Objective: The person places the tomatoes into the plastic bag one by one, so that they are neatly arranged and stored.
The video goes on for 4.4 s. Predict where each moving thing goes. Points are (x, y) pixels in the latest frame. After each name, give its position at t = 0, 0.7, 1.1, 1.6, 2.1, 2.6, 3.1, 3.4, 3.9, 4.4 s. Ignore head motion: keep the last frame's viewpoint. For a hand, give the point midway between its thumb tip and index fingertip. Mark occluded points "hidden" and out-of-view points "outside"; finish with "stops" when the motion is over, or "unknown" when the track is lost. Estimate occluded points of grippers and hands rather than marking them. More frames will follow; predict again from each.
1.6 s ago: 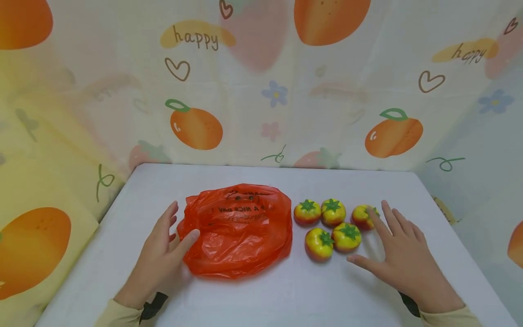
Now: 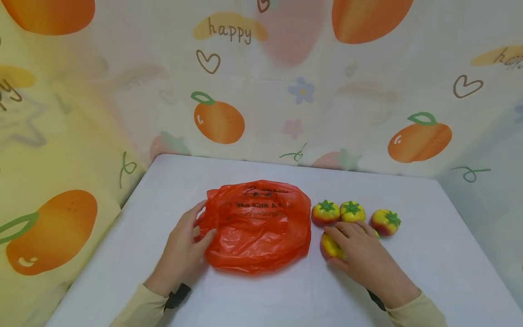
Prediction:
yellow-red tomato with green calyx: (333, 245) (285, 202) (245, 203) (240, 206) (237, 205) (239, 205) (244, 205) stops
right hand: (320, 245) (272, 204) (231, 206) (228, 210) (226, 209) (227, 208) (265, 206) (315, 216) (351, 235) (353, 237)

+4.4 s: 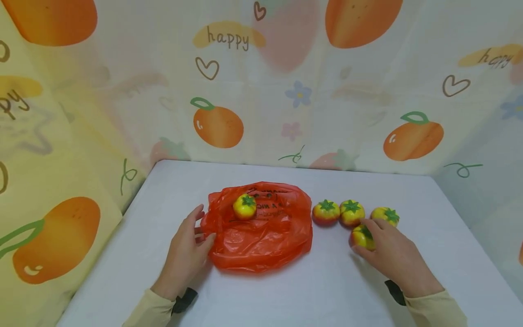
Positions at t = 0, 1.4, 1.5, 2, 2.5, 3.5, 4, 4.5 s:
yellow-red tomato with green calyx: (364, 238) (336, 199) (324, 193) (277, 192) (269, 202) stops
right hand: (351, 235) (324, 199) (313, 193) (266, 193) (259, 204) (257, 207) (278, 202) (329, 198)

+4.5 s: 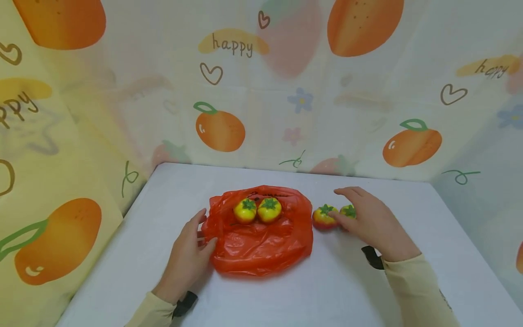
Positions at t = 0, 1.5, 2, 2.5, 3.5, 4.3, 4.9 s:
yellow-red tomato with green calyx: hidden (383, 225) (382, 224) (386, 222) (291, 203) (240, 235) (237, 240)
right hand: (327, 203) (372, 218) (369, 220) (372, 216) (276, 203) (225, 237) (225, 243)

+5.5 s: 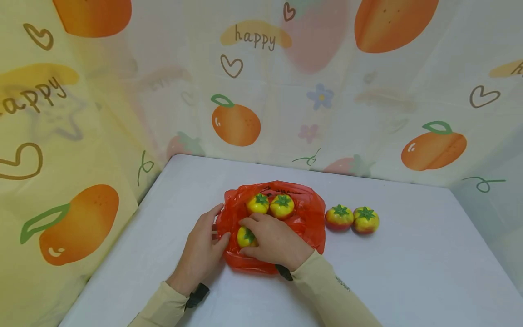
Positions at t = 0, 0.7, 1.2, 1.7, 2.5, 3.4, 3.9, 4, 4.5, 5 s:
yellow-red tomato with green calyx: (365, 220) (365, 220) (365, 220) (365, 220) (367, 218) (372, 216) (374, 213) (372, 211) (341, 194) (288, 207)
right hand: (236, 238) (295, 217) (347, 209) (352, 212) (350, 215) (356, 213) (359, 209) (357, 207) (326, 192) (275, 207)

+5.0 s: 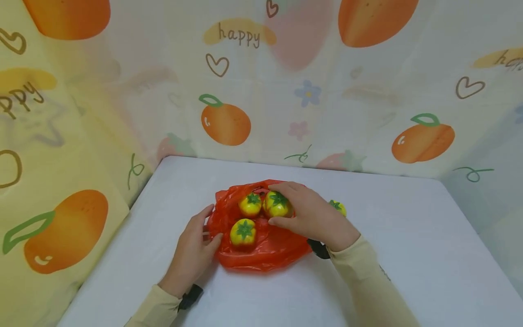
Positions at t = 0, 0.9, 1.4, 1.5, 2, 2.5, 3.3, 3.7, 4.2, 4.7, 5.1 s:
yellow-red tomato with green calyx: (278, 205) (273, 237) stops
right hand: (264, 205) (259, 238) (257, 239) (256, 240) (257, 239) (296, 203) (320, 204) (320, 205) stops

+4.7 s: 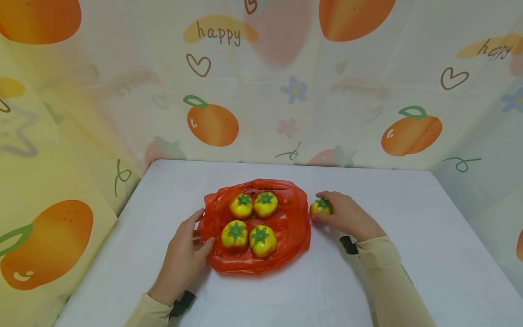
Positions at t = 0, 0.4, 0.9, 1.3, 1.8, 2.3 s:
yellow-red tomato with green calyx: (322, 210) (323, 210) (324, 204) (322, 197) (277, 199) (273, 213)
right hand: (309, 206) (310, 206) (311, 201) (308, 193) (263, 199) (259, 211)

